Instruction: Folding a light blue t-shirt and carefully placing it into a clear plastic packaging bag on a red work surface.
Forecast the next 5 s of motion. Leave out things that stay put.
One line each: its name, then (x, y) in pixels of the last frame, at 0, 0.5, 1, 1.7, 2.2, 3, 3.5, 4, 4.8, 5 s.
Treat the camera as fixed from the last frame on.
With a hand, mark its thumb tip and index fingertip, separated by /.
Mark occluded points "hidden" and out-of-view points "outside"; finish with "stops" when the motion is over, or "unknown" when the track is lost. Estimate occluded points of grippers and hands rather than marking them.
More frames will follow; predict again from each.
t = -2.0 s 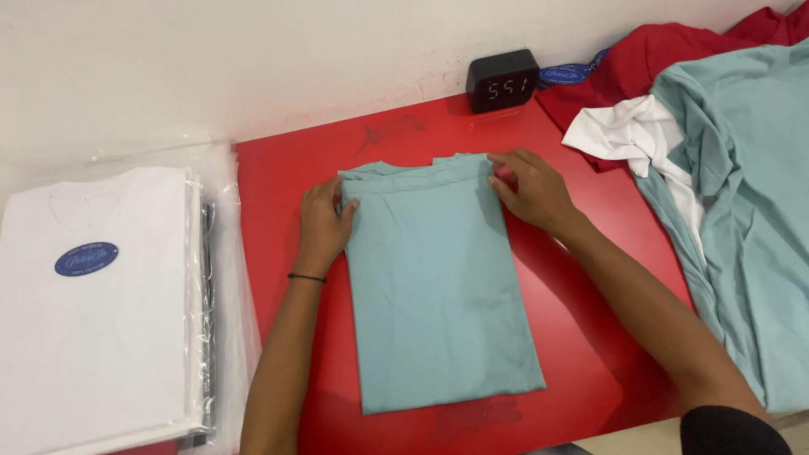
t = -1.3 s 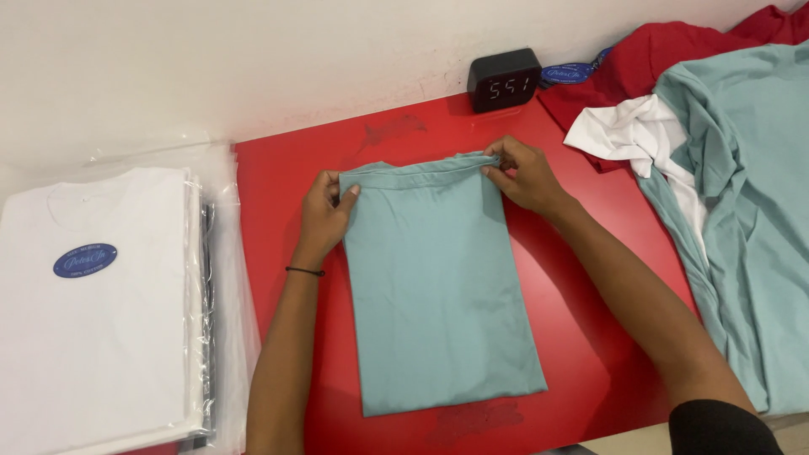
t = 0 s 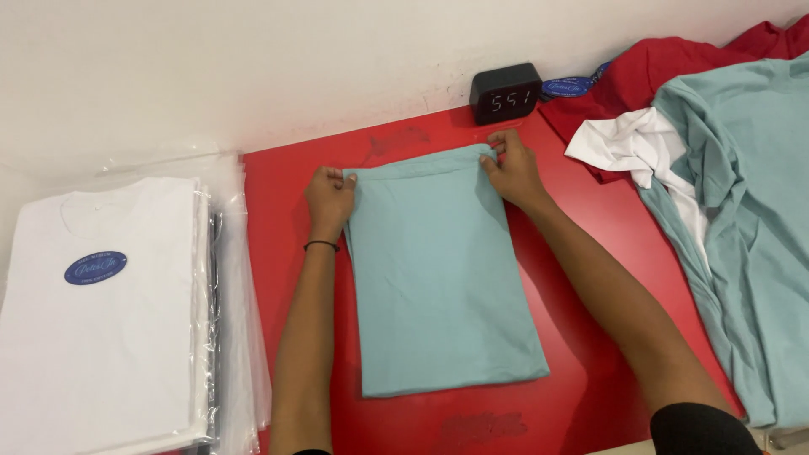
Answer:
folded light blue t-shirt: (441, 273) (443, 271) (439, 271) (415, 253) (434, 251) (434, 249) (426, 251) stops
left hand: (350, 176)/(340, 174) (350, 181)/(337, 173) (429, 195)/(428, 170) (386, 191)/(374, 169) (368, 209)/(357, 198) (369, 194)/(352, 171) (428, 256)/(427, 219) (376, 251)/(367, 220) (381, 263)/(365, 225) (389, 266)/(383, 226)
right hand: (483, 158)/(491, 139) (476, 159)/(481, 142) (442, 202)/(451, 170) (454, 281)/(461, 228) (546, 218)/(551, 173) (504, 232)/(523, 188) (450, 297)/(454, 239) (513, 281)/(529, 225) (513, 350)/(500, 325) (514, 330)/(515, 322)

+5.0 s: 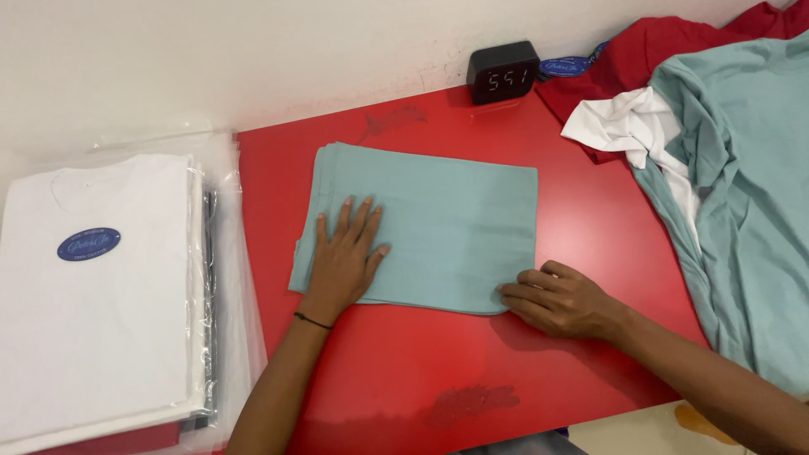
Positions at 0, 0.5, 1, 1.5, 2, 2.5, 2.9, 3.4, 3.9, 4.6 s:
folded light blue t-shirt: (418, 229) (423, 214) (431, 190) (441, 245) (442, 238) (434, 231) (412, 245) (403, 216) (420, 217) (420, 216)
left hand: (387, 246)/(381, 206) (365, 287)/(390, 251) (302, 224)/(305, 220) (327, 183)/(312, 179) (447, 243)/(432, 203) (387, 241)/(377, 199) (421, 228)/(397, 187) (420, 221)/(391, 176) (414, 207)/(403, 178) (348, 194)/(339, 171)
right hand: (510, 308)/(511, 302) (517, 272)/(515, 229) (575, 146)/(561, 142) (550, 158)/(550, 157) (462, 193)/(445, 172) (483, 228)/(488, 209) (468, 235)/(457, 214) (481, 239)/(487, 202) (439, 214)/(451, 170) (475, 172)/(482, 135)

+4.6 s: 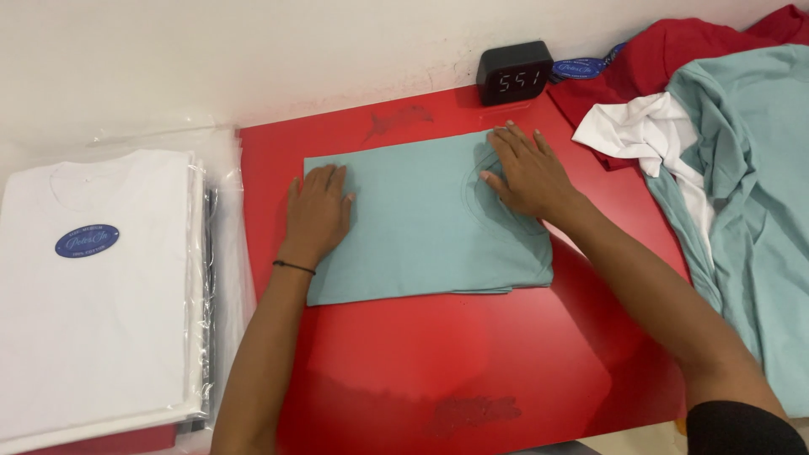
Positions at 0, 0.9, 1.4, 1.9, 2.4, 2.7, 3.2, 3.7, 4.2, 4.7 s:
folded light blue t-shirt: (425, 219) (424, 218) (429, 246) (429, 251) (428, 251) (430, 251) (427, 251) (504, 230) stops
left hand: (352, 194)/(344, 170) (324, 170)/(324, 161) (313, 271)/(321, 259) (355, 277)/(346, 269) (414, 253)/(406, 211) (381, 261)/(355, 219) (348, 266)/(321, 227) (215, 280)/(156, 241) (185, 284)/(136, 246) (165, 282)/(141, 240)
right hand: (483, 175)/(491, 136) (495, 154)/(495, 135) (542, 249)/(537, 234) (512, 273)/(522, 252) (446, 274)/(442, 221) (478, 287)/(489, 216) (505, 277)/(511, 214) (562, 203)/(550, 169) (290, 233)/(286, 221) (210, 196)/(234, 166)

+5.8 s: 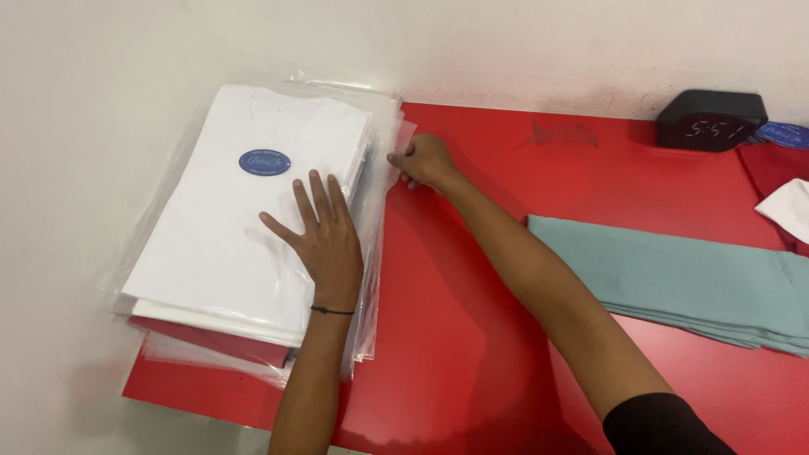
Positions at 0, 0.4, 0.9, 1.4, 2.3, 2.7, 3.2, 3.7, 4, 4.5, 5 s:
folded light blue t-shirt: (676, 278) (676, 278) (676, 278) (676, 278) (764, 302) (769, 300) (793, 309) outside (772, 298) (730, 317) (695, 294)
clear plastic zip bag: (369, 234) (372, 235) (409, 229) (500, 253) (557, 249) (541, 230) (541, 223) (549, 221) (548, 220) (553, 219) (555, 218)
left hand: (331, 209)/(333, 180) (343, 222)/(357, 192) (334, 230)/(358, 195) (353, 217)/(372, 190) (566, 292)/(561, 223) (613, 320)/(614, 256) (585, 286)/(596, 258) (577, 271)/(587, 240) (575, 276)/(588, 243) (578, 276)/(590, 239) (590, 282)/(605, 247)
right hand: (394, 159)/(399, 163) (407, 158)/(411, 163) (495, 176)/(501, 180) (660, 235)/(664, 246) (771, 297)/(805, 286) (708, 278)/(749, 235) (747, 261)/(755, 242) outside (790, 250)/(779, 227) (731, 254)/(711, 234) (716, 235)/(686, 204)

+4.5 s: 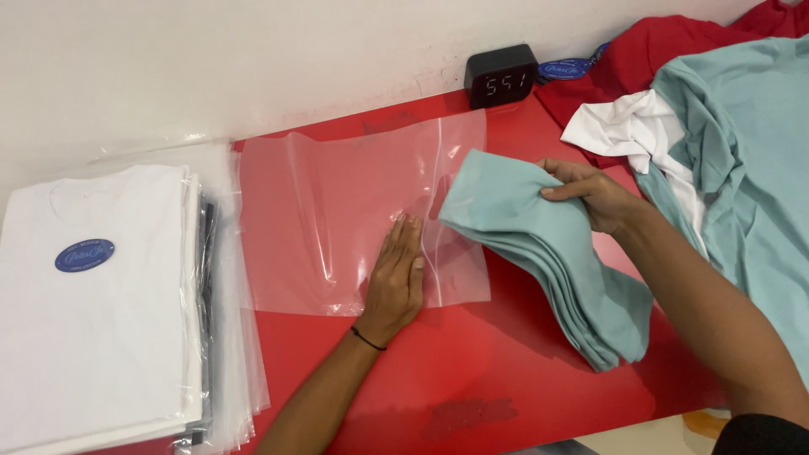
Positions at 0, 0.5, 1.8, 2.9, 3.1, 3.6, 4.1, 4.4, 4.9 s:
folded light blue t-shirt: (556, 246) (530, 236) (550, 288) (456, 264) (466, 271) (478, 286) (448, 274) (460, 275) (403, 257)
clear plastic zip bag: (367, 219) (367, 218) (418, 230) (411, 228) (419, 230) (458, 244) (458, 245) (462, 246) (444, 241)
left hand: (420, 258)/(419, 222) (430, 261)/(431, 225) (449, 316)/(426, 236) (454, 319)/(427, 235) (447, 313)/(417, 233) (427, 309)/(401, 229) (425, 307)/(399, 229) (452, 359)/(447, 260) (455, 346)/(437, 250)
right hand: (546, 190)/(529, 177) (531, 177)/(505, 157) (498, 245)/(506, 236) (419, 232)/(424, 223) (438, 240)/(436, 227) (449, 248)/(452, 237) (452, 246)/(456, 218) (471, 249)/(480, 240) (419, 229)/(430, 227)

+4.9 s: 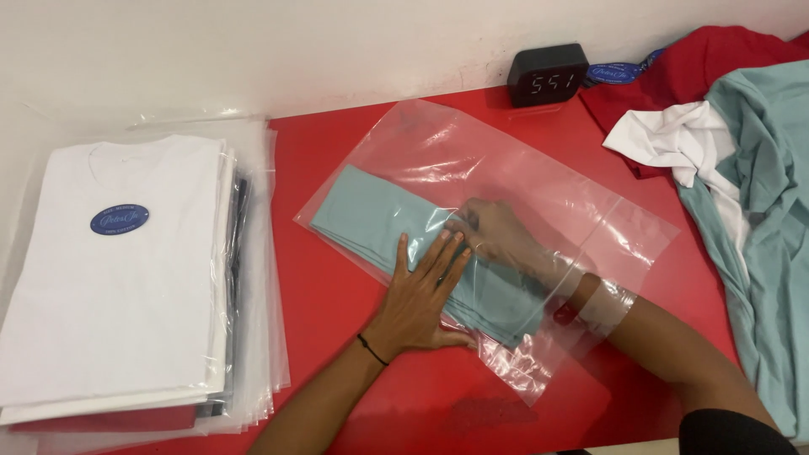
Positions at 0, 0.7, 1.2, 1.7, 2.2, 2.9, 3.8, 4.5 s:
folded light blue t-shirt: (430, 254) (428, 252) (415, 248) (410, 246) (412, 245) (399, 236) stops
clear plastic zip bag: (480, 243) (478, 240) (471, 237) (481, 233) (472, 231) (460, 219) stops
left hand: (482, 350)/(473, 250) (485, 347)/(471, 248) (468, 334)/(452, 236) (443, 282)/(418, 215) (441, 273)/(412, 212) (428, 258)/(389, 204) (428, 258)/(391, 205) (435, 260)/(417, 229)
right hand: (449, 228)/(459, 226) (482, 243)/(477, 220) (474, 277)/(472, 232) (463, 302)/(463, 236) (489, 300)/(473, 248) (499, 304)/(481, 285) (485, 308)/(472, 291) (489, 247)/(484, 237)

